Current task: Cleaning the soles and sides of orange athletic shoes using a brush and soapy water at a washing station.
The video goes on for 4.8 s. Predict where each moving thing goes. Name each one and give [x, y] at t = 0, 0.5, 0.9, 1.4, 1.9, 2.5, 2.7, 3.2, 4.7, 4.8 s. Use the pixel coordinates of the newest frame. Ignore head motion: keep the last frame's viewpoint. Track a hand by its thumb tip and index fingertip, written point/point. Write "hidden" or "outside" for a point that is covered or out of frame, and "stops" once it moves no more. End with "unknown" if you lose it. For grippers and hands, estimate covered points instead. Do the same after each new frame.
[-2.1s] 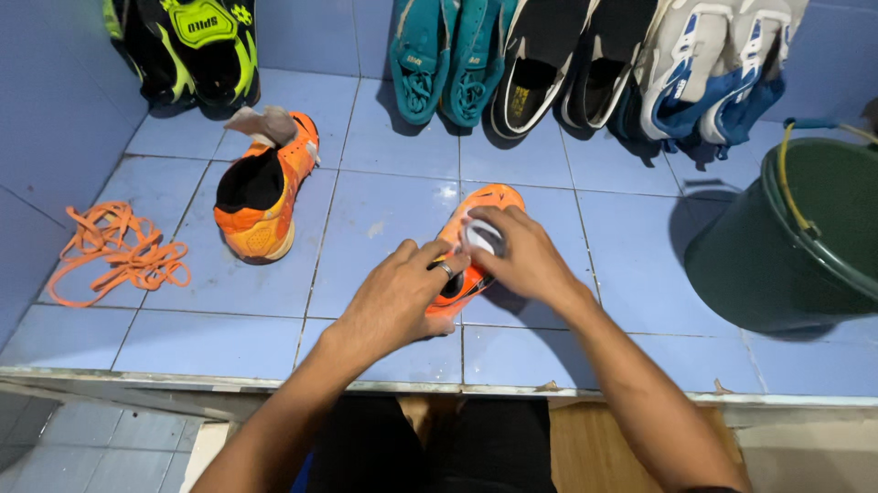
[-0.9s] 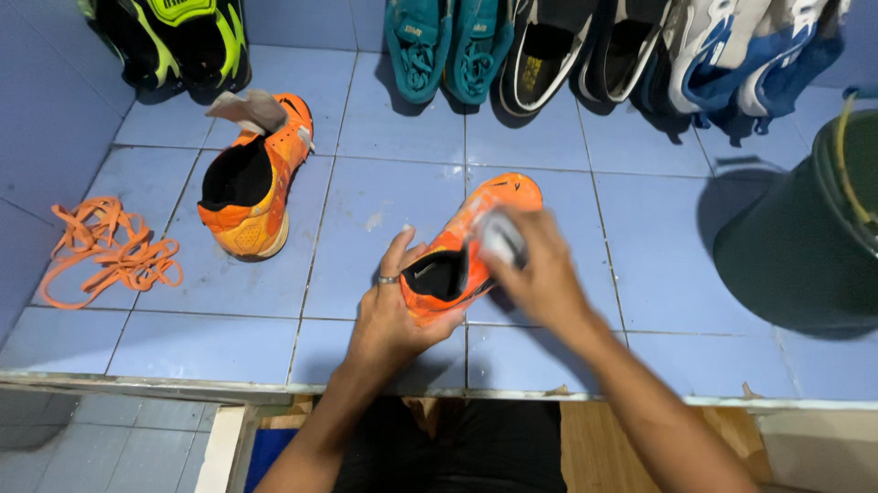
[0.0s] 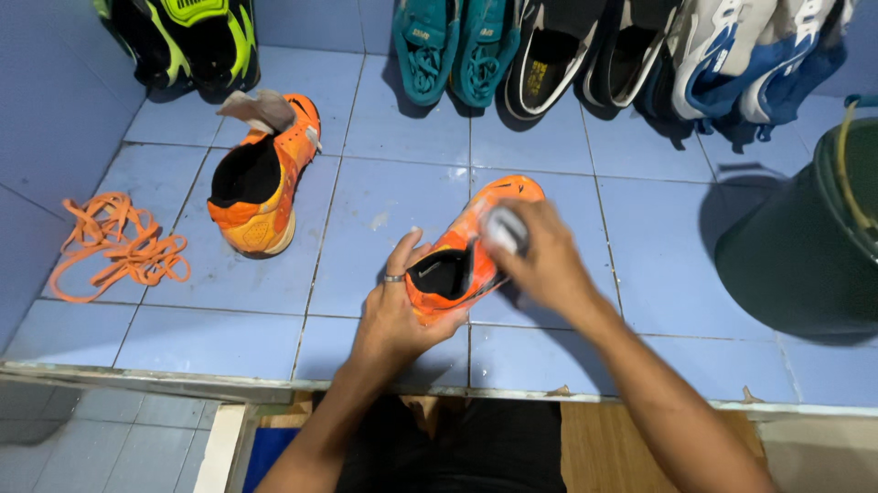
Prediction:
orange athletic shoe: [469, 251] [470, 254] [469, 233] [534, 207] [511, 226] [485, 225] [477, 225] [476, 224] [468, 239] [475, 230]
white scrub brush: [505, 231] [553, 218] [551, 244] [574, 211] [620, 220] [580, 194] [523, 223] [532, 204] [513, 197] [544, 202]
left hand: [464, 315]/[416, 231] [441, 305]/[422, 211] [403, 229]/[417, 148] [513, 309]/[489, 199] [484, 287]/[461, 223] [458, 280]/[446, 244] [462, 276]/[445, 247] [454, 274]/[440, 255] stops
right hand: [487, 248]/[498, 200] [542, 234]/[546, 189] [543, 263]/[533, 222] [556, 210]/[570, 171] [608, 212]/[631, 177] [568, 203]/[589, 158] [502, 239]/[521, 191] [510, 215]/[527, 175] [493, 225]/[490, 195] [526, 222]/[521, 200]

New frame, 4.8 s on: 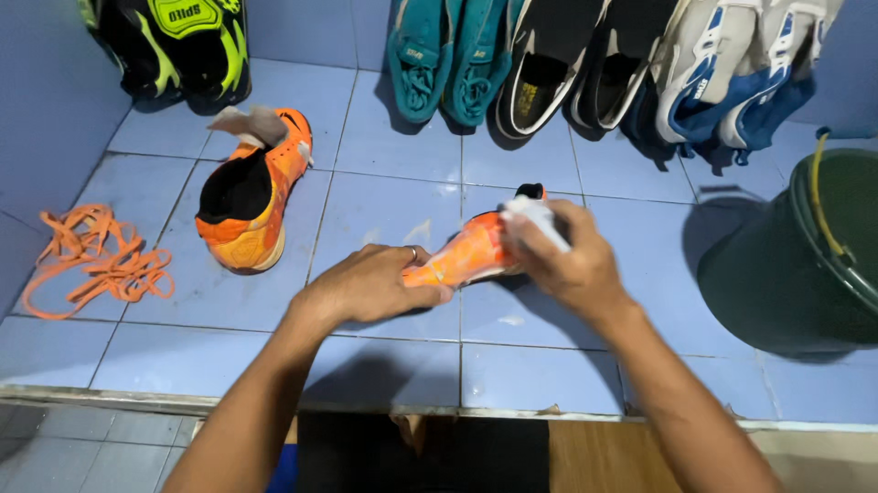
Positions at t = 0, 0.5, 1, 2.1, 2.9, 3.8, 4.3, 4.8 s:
orange athletic shoe: [469, 252] [467, 248] [470, 248] [450, 266] [452, 267] [468, 251] stops
white scrub brush: [536, 225] [514, 255] [548, 227] [462, 230] [470, 231] [527, 221] [530, 250] [546, 242]
right hand: [518, 243]/[514, 222] [496, 269]/[488, 220] [532, 244]/[530, 200] [454, 248]/[443, 205] [460, 247]/[451, 204] [506, 239]/[511, 209] [508, 259]/[513, 229] [528, 252]/[544, 217]

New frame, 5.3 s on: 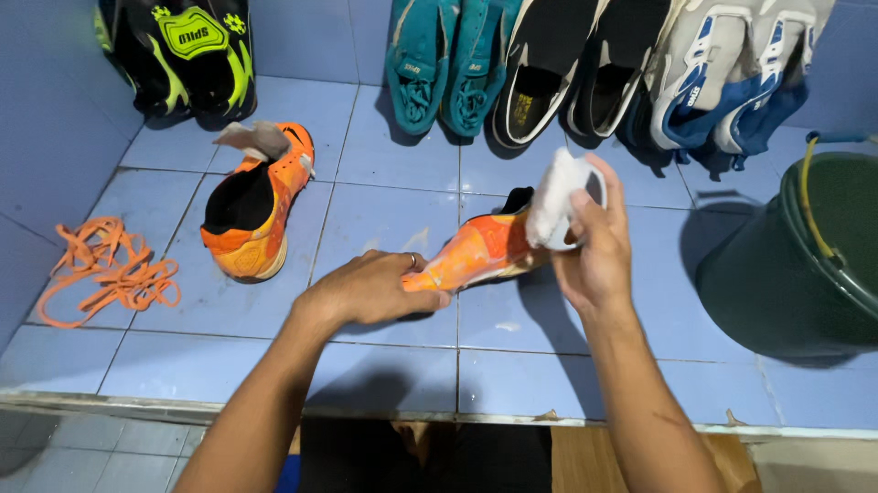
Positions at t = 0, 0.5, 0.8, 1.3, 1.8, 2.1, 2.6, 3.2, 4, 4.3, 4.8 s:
orange athletic shoe: [469, 252] [466, 251] [461, 251] [456, 249] [454, 247] [460, 241] [459, 240] [460, 239] [456, 238] [462, 239] [464, 237]
white scrub brush: [564, 201] [590, 216] [515, 221] [489, 252] [488, 257] [486, 271] [523, 264] [488, 286] [512, 259] [529, 249] [528, 251]
left hand: [445, 308]/[430, 281] [443, 304]/[427, 281] [446, 303]/[427, 280] [446, 300]/[427, 278] [446, 300]/[426, 277] stops
right hand: [575, 194]/[591, 160] [570, 225]/[606, 174] [493, 250]/[497, 212] [477, 271]/[481, 217] [471, 274]/[469, 222] [474, 289]/[479, 238] [513, 281]/[536, 240] [475, 301]/[494, 261] [495, 274]/[526, 239] [506, 264]/[543, 231] [509, 267]/[542, 229]

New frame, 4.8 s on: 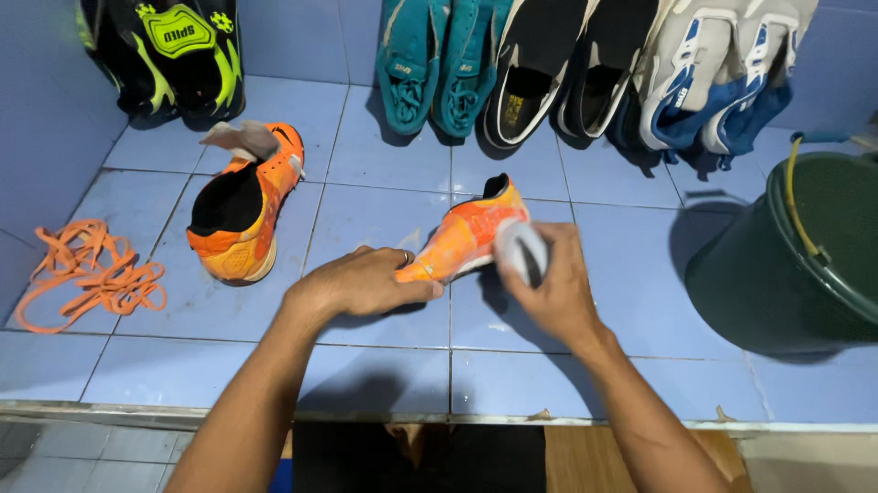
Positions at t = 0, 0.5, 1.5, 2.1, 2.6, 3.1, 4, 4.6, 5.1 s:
white scrub brush: [521, 252] [548, 230] [544, 241] [521, 261] [572, 242] [550, 263] [526, 270] [539, 287] [523, 291]
left hand: [441, 294]/[414, 283] [441, 293]/[414, 287] [438, 293]/[410, 289] [428, 277]/[402, 283] [428, 280]/[397, 284] [435, 290]/[405, 289] stops
right hand: [503, 268]/[535, 230] [534, 239]/[565, 205] [528, 255]/[559, 217] [506, 281]/[524, 236] [557, 257]/[578, 208] [539, 278]/[550, 232] [513, 283]/[528, 238] [532, 311]/[532, 247] [514, 315]/[508, 254]

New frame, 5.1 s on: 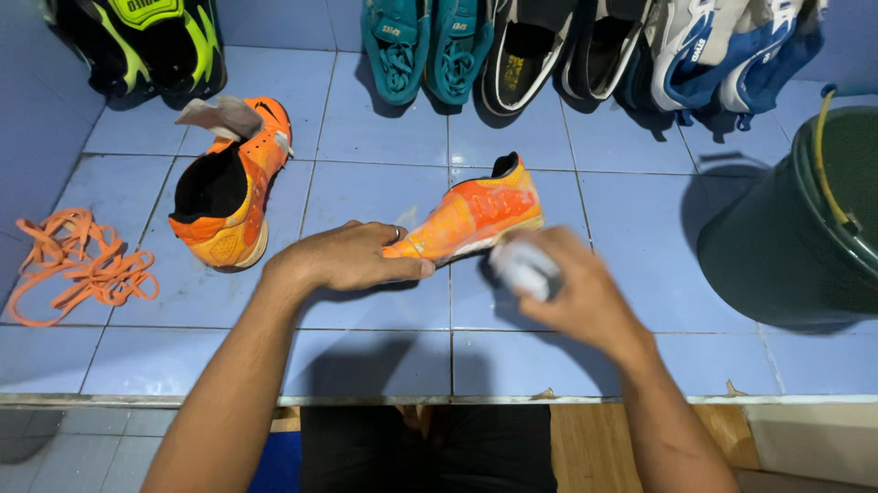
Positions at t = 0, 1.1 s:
white scrub brush: [525, 270] [536, 242]
right hand: [516, 294]/[509, 231] [522, 259]/[533, 206]

